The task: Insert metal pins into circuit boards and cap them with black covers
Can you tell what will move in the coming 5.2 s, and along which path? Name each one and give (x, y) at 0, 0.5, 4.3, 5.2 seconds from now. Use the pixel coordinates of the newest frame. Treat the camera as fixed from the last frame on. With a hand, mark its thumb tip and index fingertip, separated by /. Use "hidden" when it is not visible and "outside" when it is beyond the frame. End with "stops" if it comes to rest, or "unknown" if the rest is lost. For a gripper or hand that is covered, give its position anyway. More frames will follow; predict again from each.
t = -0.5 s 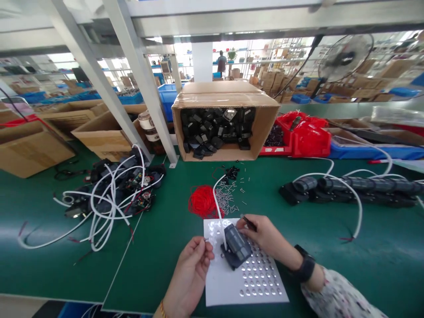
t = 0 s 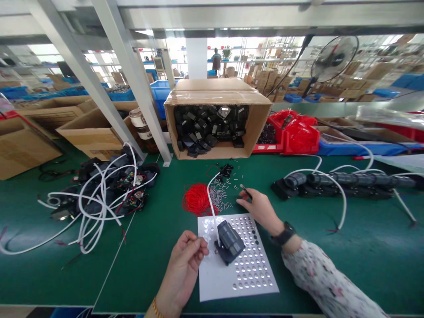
metal tweezers: (247, 194) (262, 221) hidden hidden
right hand: (239, 201)/(239, 201) (251, 226)/(248, 233) (234, 260)/(225, 233) (237, 262)/(225, 232)

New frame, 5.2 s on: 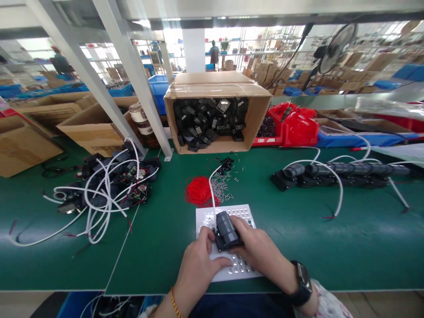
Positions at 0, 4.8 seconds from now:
left hand: (223, 252)/(215, 241) (220, 295)/(201, 225)

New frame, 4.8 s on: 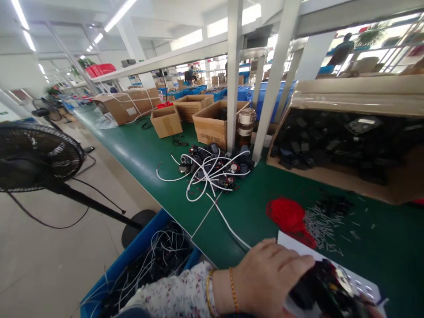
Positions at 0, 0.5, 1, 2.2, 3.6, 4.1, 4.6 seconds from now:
black housing with circuit board and white cable: (325, 292) (310, 286) (319, 295) outside (312, 280) (309, 276) (306, 273)
metal tweezers: hidden (368, 305) hidden hidden (398, 204) (399, 226) (401, 254)
left hand: outside/(310, 258) outside/(312, 266) outside/(321, 273) outside/(339, 295) (315, 304)/(306, 268) unknown

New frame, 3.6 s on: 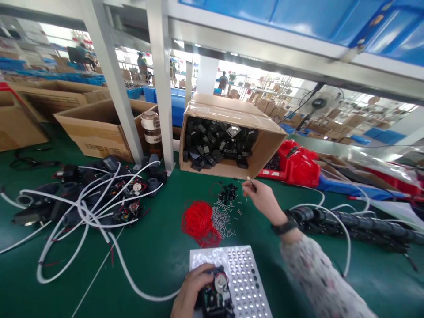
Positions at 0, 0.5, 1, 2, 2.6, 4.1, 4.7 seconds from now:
black housing with circuit board and white cable: (216, 293) (214, 290) (212, 287) (231, 309) (219, 308) (224, 292) (221, 291)
metal tweezers: (252, 185) (254, 202) (256, 225) outside (244, 210) outside (237, 272)
thin red rubber ring: hidden hidden hidden hidden hidden outside (220, 300)
right hand: (244, 189)/(242, 190) (232, 178)/(234, 176) (239, 229)/(238, 226) (251, 316)/outside (231, 213)/(233, 219) outside (234, 271)/(235, 279)

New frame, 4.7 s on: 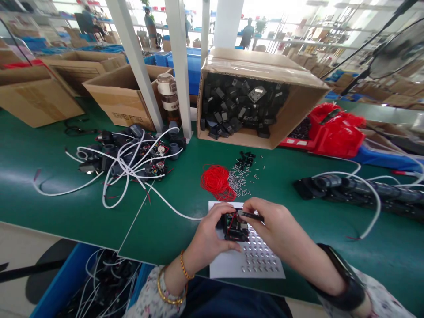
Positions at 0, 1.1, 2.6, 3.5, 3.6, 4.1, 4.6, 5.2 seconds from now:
black housing with circuit board and white cable: (235, 226) (235, 226) (235, 226) (234, 220) (234, 220) (235, 221) (230, 222) (237, 285)
metal tweezers: (250, 216) (231, 201) hidden (259, 228) (259, 228) (260, 231) (287, 231) (290, 259)
thin red rubber ring: (235, 231) (229, 220) hidden hidden hidden hidden hidden hidden
left hand: (249, 256)/(237, 211) (247, 251)/(226, 208) (245, 248)/(229, 214) (223, 227)/(228, 199) (224, 230)/(227, 199) (224, 236)/(225, 199) (243, 243)/(223, 204) outside/(252, 280)
right hand: (248, 215)/(248, 220) (232, 206)/(234, 209) (241, 212)/(239, 223) (245, 226)/(237, 212) (244, 227)/(235, 211) (241, 236)/(234, 209) (271, 220)/(249, 219) (268, 248)/(264, 251)

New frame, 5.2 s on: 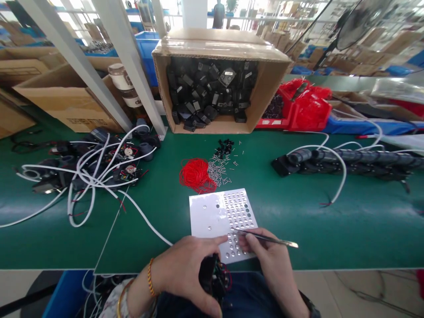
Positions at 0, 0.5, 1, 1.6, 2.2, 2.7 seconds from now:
black housing with circuit board and white cable: (215, 276) (217, 277) (203, 249) (212, 214) stops
metal tweezers: (266, 238) (268, 240) (265, 241) (253, 218) stops
left hand: outside/(231, 268) (223, 313)/(228, 268) (209, 281)/(211, 232) (221, 232)/(207, 200) stops
right hand: (245, 233)/(244, 235) (244, 233)/(244, 241) (245, 236)/(248, 239) (238, 215)/(236, 216) (234, 214)/(234, 214) (233, 215)/(233, 214)

